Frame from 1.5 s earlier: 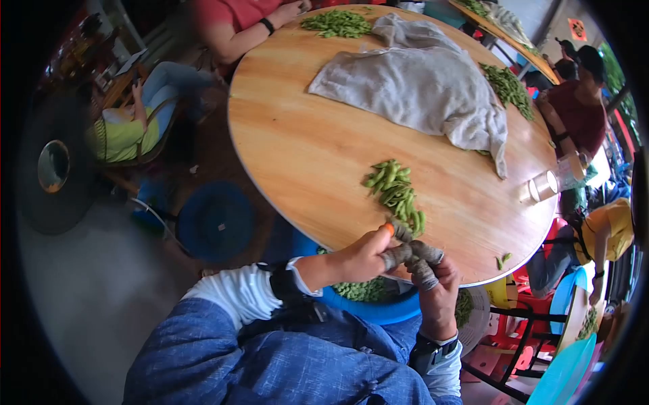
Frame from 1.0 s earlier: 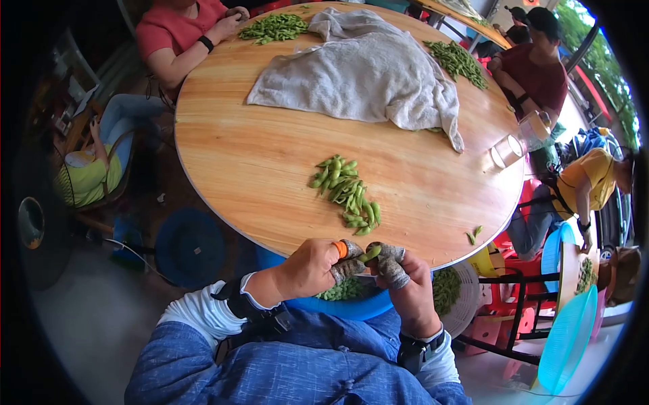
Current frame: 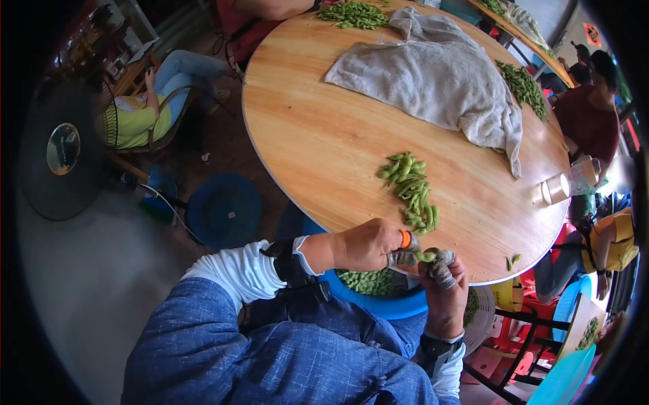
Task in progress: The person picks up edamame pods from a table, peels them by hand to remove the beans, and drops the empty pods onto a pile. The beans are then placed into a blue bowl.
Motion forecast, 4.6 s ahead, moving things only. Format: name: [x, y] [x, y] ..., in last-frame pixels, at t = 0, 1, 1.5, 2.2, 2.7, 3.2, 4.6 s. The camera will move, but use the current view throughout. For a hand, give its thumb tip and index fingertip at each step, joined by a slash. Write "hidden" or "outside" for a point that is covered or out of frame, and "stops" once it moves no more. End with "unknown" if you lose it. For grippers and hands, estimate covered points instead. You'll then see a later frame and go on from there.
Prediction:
green edamame pod: [425, 257] [428, 253] [434, 238] [429, 254] [428, 258] [421, 259] [503, 305]
left hand: [403, 260]/[406, 253] [429, 256]/[430, 232] [427, 223]/[430, 223] [400, 257]/[425, 243] [405, 259]/[412, 251] [415, 249]/[415, 256] [417, 233]/[415, 222]
right hand: [442, 263]/[433, 253] [437, 263]/[434, 253] [446, 261]/[443, 244] [441, 262]/[433, 257] [441, 262]/[434, 258] [435, 268]/[429, 257] [511, 314]/[516, 306]

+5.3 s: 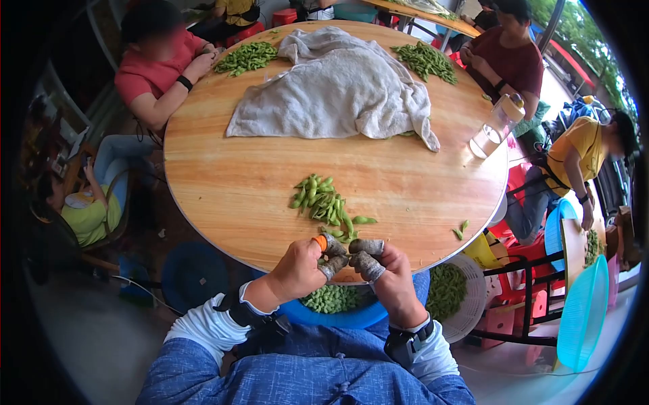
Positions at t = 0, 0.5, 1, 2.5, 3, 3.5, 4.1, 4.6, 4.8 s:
green edamame pod: [348, 255] [351, 258] [351, 263] [356, 263] [356, 263] [347, 266] [359, 268] hidden hidden
left hand: [342, 257]/[341, 251] [336, 265]/[337, 252] [334, 273]/[341, 261] [347, 273]/[347, 266] [333, 278]/[343, 263] [344, 265]/[347, 275] [323, 274]/[333, 274] [332, 266]/[335, 253] [325, 238]/[328, 226]
right hand: [360, 256]/[354, 246] [366, 264]/[356, 258] [362, 264]/[356, 265] [367, 269]/[360, 264] [362, 270]/[358, 265] [354, 283]/[353, 272] [374, 278]/[370, 269] [472, 285]/[473, 275] [453, 278]/[453, 272]

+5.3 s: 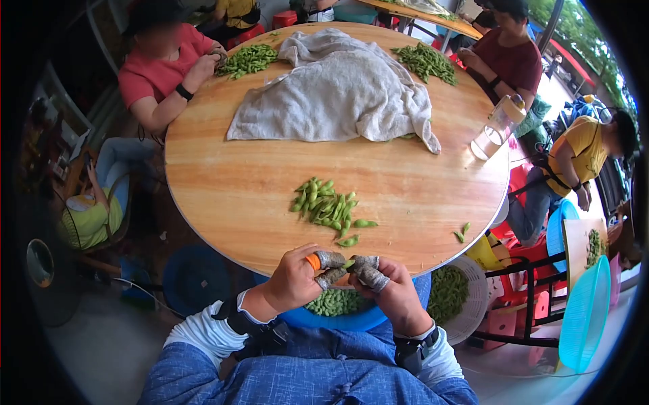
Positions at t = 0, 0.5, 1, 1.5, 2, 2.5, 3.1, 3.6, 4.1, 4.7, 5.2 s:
green edamame pod: [348, 263] [352, 267] [345, 270] [346, 275] [339, 276] hidden hidden hidden hidden hidden hidden
green edamame pod: [348, 242] [348, 242] [348, 242] [348, 242] [348, 242] [348, 242] [353, 254] [354, 269] [363, 267] [363, 273] [359, 271]
left hand: [337, 273]/[336, 260] [328, 283]/[339, 265] [329, 279]/[340, 266] [344, 279]/[347, 277] [330, 277]/[337, 276] [332, 265]/[338, 252] [336, 260]/[336, 256] [347, 272]/[347, 264] [355, 276]/[360, 283] [355, 283]/[352, 293] [337, 286]/[343, 275]
right hand: [364, 266]/[353, 269] [361, 271]/[354, 270] [357, 275]/[350, 269] [356, 282]/[349, 275] [358, 296]/[349, 283] [450, 288]/[449, 280] [363, 268]/[368, 256] [366, 270]/[363, 262] [373, 280]/[366, 270] [370, 284]/[363, 275] [365, 277]/[360, 270]

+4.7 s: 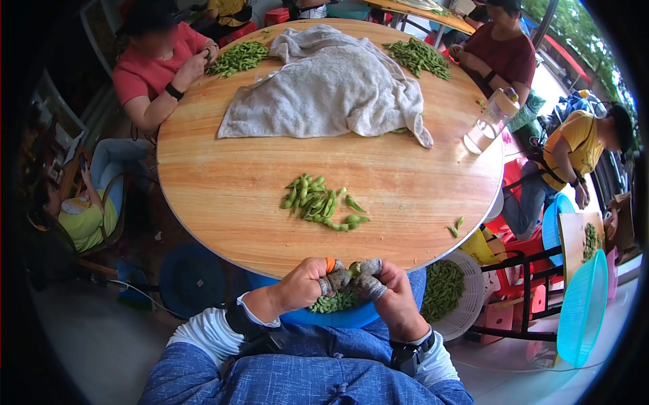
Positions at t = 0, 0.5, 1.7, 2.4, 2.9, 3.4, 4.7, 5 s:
green edamame pod: [354, 269] [350, 267] [348, 273] [343, 262] [347, 261] [342, 268] stops
left hand: [346, 279]/[343, 289] [329, 283]/[335, 272] [340, 276]/[336, 272] [345, 272]/[351, 258] [345, 263]/[346, 256] [339, 262]/[337, 261] [340, 273]/[342, 265] [341, 268]/[344, 264]
right hand: [361, 280]/[354, 271] [357, 273]/[352, 266] [360, 278]/[350, 269] [359, 271]/[352, 258] [358, 270]/[356, 253] [357, 276]/[352, 258] [351, 274]/[348, 267] [349, 276]/[346, 269]

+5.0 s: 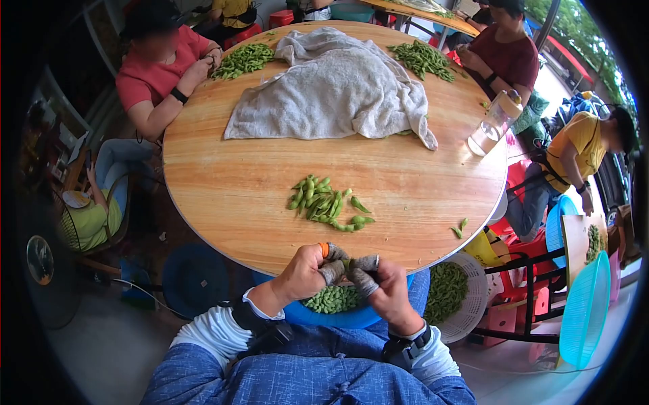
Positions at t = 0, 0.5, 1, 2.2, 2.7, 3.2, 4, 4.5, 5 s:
green edamame pod: [347, 264] [339, 265] [437, 251] hidden hidden hidden hidden hidden hidden
green edamame pod: hidden hidden hidden [360, 261] [356, 273] [357, 273] [343, 253] [344, 271] [354, 265]
left hand: [346, 268]/[350, 264] [333, 266]/[346, 258] [334, 294]/[345, 282] [353, 269]/[356, 267] [349, 276]/[352, 278] [348, 283]/[351, 271] [346, 260]/[342, 246] [337, 278]/[340, 257] [325, 277]/[343, 258]
right hand: [354, 275]/[351, 269] [350, 275]/[347, 266] [442, 253]/[441, 246] [369, 266]/[364, 259] [368, 274]/[360, 270] [372, 273]/[364, 266] [376, 260]/[371, 247] [356, 279]/[354, 263] [371, 265]/[361, 269]

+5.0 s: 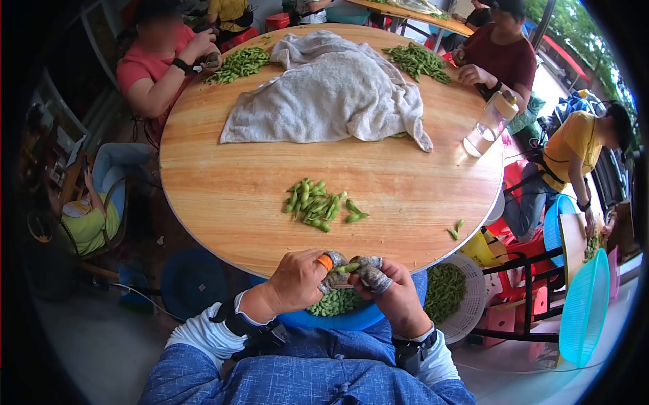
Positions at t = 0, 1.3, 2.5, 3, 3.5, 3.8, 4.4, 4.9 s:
green edamame pod: [349, 267] [331, 275] [317, 251] [324, 257] [332, 270] [335, 264] [338, 264] [342, 263]
left hand: [320, 280]/[338, 261] [328, 270]/[330, 276] [310, 257]/[316, 249] [314, 256]/[319, 256] [326, 267]/[333, 268] [327, 262]/[337, 257] [338, 275]/[343, 267] [345, 279]/[349, 269]
right hand: [366, 268]/[356, 271] [355, 280]/[343, 273] [324, 260]/[320, 254] [330, 271]/[327, 262] [337, 281]/[334, 273] [342, 272]/[339, 266] [348, 277]/[344, 266] [361, 270]/[352, 262]

